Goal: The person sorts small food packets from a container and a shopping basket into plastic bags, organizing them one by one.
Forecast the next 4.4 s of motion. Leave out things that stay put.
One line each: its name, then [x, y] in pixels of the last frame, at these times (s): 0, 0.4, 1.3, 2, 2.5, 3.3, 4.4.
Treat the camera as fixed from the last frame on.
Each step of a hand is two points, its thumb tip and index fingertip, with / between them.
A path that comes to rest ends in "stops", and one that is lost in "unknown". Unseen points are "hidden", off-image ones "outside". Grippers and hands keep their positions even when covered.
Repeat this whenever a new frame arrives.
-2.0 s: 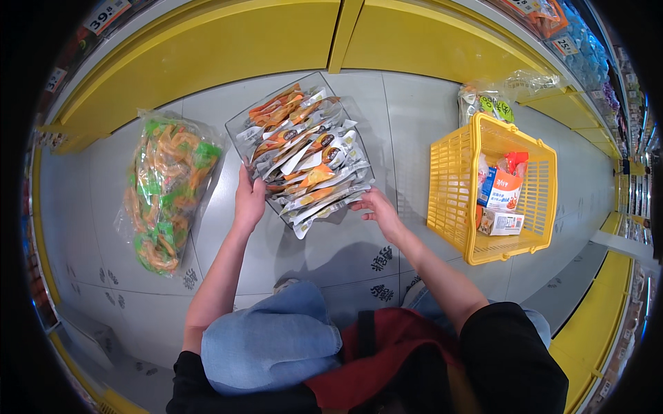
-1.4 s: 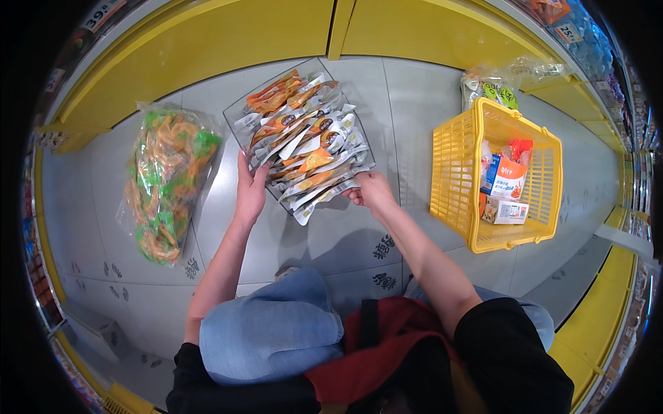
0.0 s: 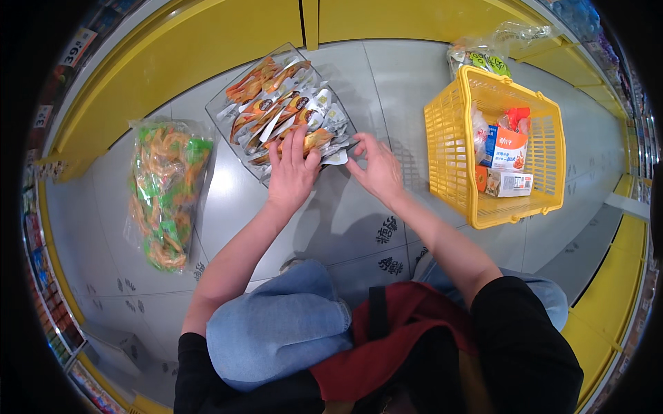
clear plastic bin of snack packets: [282, 116] [282, 116] [282, 116] [299, 145] [321, 137] hidden hidden
left hand: [315, 167]/[312, 150] [315, 175]/[312, 154] [270, 155]/[245, 139] [258, 177]/[244, 156] [270, 153]/[268, 134] unknown
right hand: [347, 163]/[353, 145] [346, 164]/[352, 150] [335, 169]/[336, 171] [347, 178]/[337, 188] [352, 191]/[340, 193] unknown

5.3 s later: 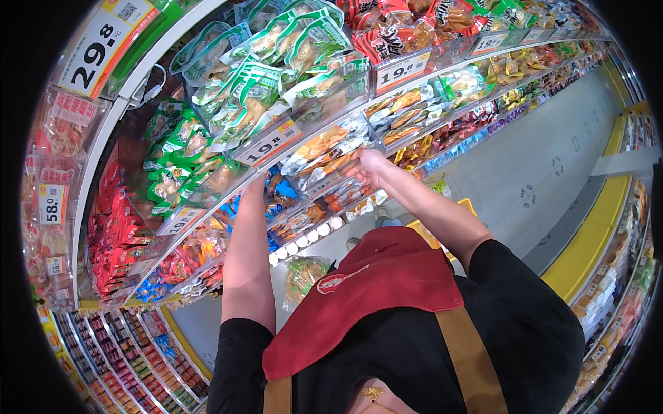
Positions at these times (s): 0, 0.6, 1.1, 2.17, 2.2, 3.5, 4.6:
clear plastic bag with red print: hidden hidden hidden [461, 251] [463, 250] [424, 224] [388, 214]
right hand: [354, 156]/[349, 160] [368, 208]/[366, 212] [388, 258]/[391, 254] [462, 249]/[464, 249] [461, 249]/[463, 249] [440, 226]/[439, 219] [417, 224]/[422, 222]

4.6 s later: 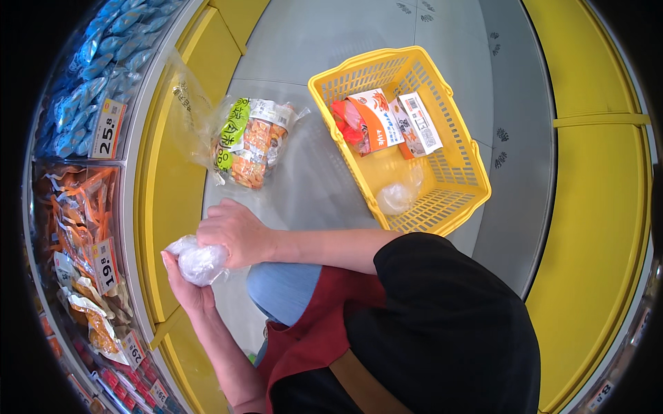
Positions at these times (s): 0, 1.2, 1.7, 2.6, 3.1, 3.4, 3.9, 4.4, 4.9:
yellow shopping basket: [400, 140] [400, 140] [400, 140] [400, 140] [400, 140] [386, 145] [368, 100] stops
clear plastic bag with red print: [199, 260] [172, 321] [208, 278] [196, 250] [216, 279] [222, 307] [213, 329] [212, 314] [213, 301]
clear bulk snack bag with green label: [249, 140] [249, 140] [249, 140] [249, 140] [249, 140] [249, 140] [249, 140] [251, 138] [267, 142]
left hand: [163, 254]/[177, 240] [142, 368]/[136, 297] [133, 340]/[150, 324] [164, 309]/[171, 306] [176, 265]/[158, 250] [175, 323]/[167, 312] [187, 360]/[189, 354] [194, 362]/[199, 357] [196, 351]/[197, 347]
right hand: [206, 258]/[210, 242] [195, 275]/[187, 265] [196, 160]/[187, 167] [177, 151]/[178, 158] [172, 210]/[173, 205] [325, 117]/[338, 98] [264, 102]/[269, 79] [292, 164]/[273, 156] [242, 218]/[236, 200]

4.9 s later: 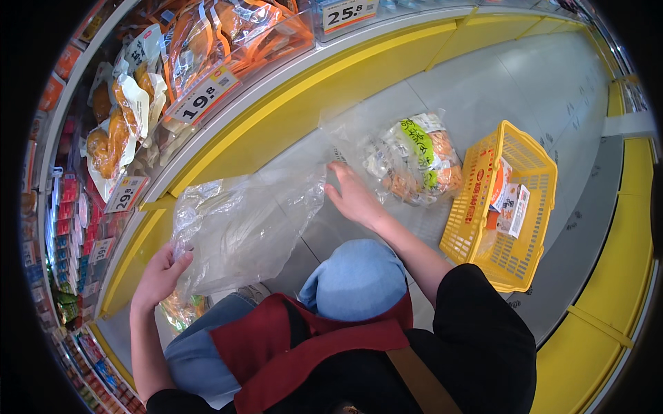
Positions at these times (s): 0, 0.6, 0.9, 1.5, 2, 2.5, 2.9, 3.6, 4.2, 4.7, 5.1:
clear plastic bag with red print: [247, 230] [251, 242] [247, 257] [255, 255] [258, 256] [254, 247] [258, 234] [258, 239] [273, 223] [254, 208] [214, 250]
clear bulk snack bag with green label: [411, 158] [417, 163] [409, 165] [415, 163] [406, 170] [403, 180] [400, 151] [383, 156] [376, 156] stops
bunch of orange and white snack packets: hidden hidden hidden hidden hidden hidden [399, 161] [345, 177] [444, 151] [266, 208] [212, 251]
left hand: [188, 258]/[189, 253] [196, 261]/[197, 253] [194, 274]/[194, 265] [199, 274]/[198, 268] [203, 272]/[204, 264] [191, 262]/[196, 250] [193, 257]/[196, 243] [199, 261]/[200, 246] [228, 195]/[245, 203] [207, 193]/[238, 186] [125, 248]/[151, 235]
right hand: [336, 190]/[342, 172] [375, 201]/[372, 207] [390, 216]/[393, 213] [399, 190]/[419, 170] [395, 194]/[415, 175] [400, 208]/[407, 190] [397, 154]/[403, 134] [361, 192]/[363, 179] [498, 165]/[465, 116] [272, 232]/[261, 202] [295, 178]/[293, 175]

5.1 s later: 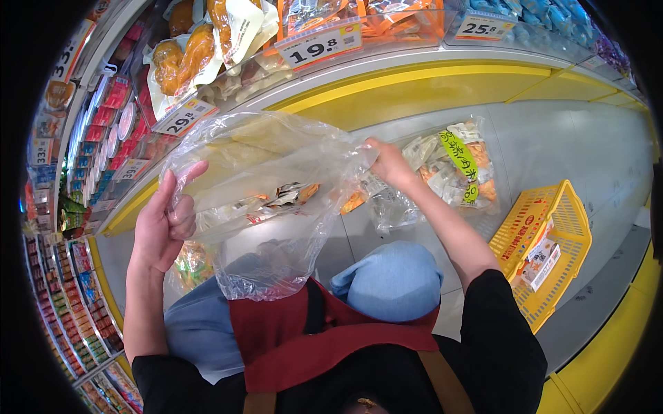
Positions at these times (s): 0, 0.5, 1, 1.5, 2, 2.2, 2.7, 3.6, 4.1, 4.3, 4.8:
clear plastic bag with red print: [267, 202] [274, 193] [306, 171] [295, 152] [299, 147] [313, 144] [305, 187] [310, 186] [313, 185] [324, 186] [326, 198]
clear bulk snack bag with green label: [451, 168] [451, 168] [451, 168] [451, 168] [459, 162] [471, 163] [474, 155] [471, 197] [472, 206] stops
bunch of orange and white snack packets: [271, 203] [263, 204] [310, 194] [317, 192] [329, 184] [341, 181] [330, 194] [332, 199] [339, 196] [319, 200] [286, 217]
single orange and white snack packet: [357, 198] [364, 177] hidden hidden hidden hidden hidden hidden hidden hidden hidden
bunch of orange and white snack packets: hidden hidden hidden hidden hidden hidden [479, 153] [466, 205] [472, 232] [495, 227] [322, 191]
left hand: [170, 167]/[206, 162] [188, 176]/[221, 169] [192, 155]/[234, 148] [187, 158]/[214, 149] [185, 160]/[213, 154] [192, 156]/[222, 152] [199, 159]/[231, 157] [217, 161]/[253, 157] [213, 161]/[250, 154] [223, 156]/[263, 155] [235, 164]/[278, 156]
right hand: [370, 159]/[368, 156] [363, 185]/[364, 172] [340, 207]/[333, 170] [442, 175]/[451, 174] [464, 152]/[474, 146] [473, 156]/[477, 155] [487, 155]/[497, 150] [468, 202]/[471, 189] [479, 241]/[479, 223] [522, 242]/[530, 223] [327, 196]/[320, 173]

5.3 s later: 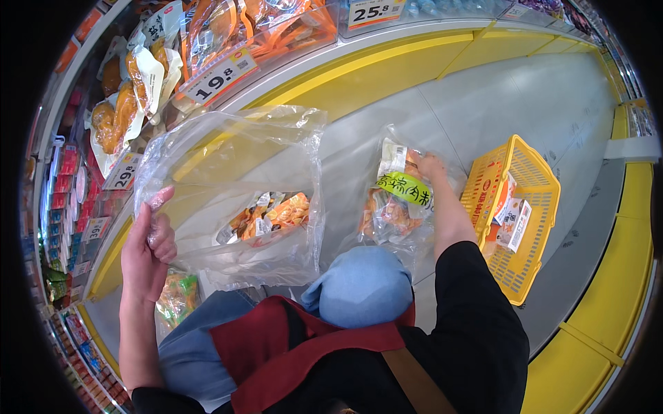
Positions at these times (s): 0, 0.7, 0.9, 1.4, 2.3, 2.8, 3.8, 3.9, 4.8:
clear plastic bag with red print: [236, 197] [227, 202] [233, 196] [234, 197] [234, 195] [238, 197] [221, 197] [215, 198] [232, 185]
clear bulk snack bag with green label: [399, 194] [415, 188] [452, 149] [443, 126] stops
bunch of orange and white snack packets: hidden hidden [396, 168] [396, 168] [388, 145] [432, 144] [211, 238] [245, 221] [257, 211]
left hand: [143, 203]/[169, 188] [136, 213]/[158, 197] [139, 207]/[162, 192] [141, 205]/[163, 189] [145, 206]/[168, 193] [150, 206]/[177, 195] [142, 211]/[168, 194] [131, 215]/[153, 201] [149, 212]/[173, 205]
right hand: [416, 148]/[431, 150] [464, 137]/[463, 144] [490, 100]/[492, 104] [397, 181]/[414, 163] [398, 182]/[390, 145] [418, 172]/[432, 151] [271, 222]/[252, 191] [337, 132]/[340, 119] [353, 178]/[379, 154]

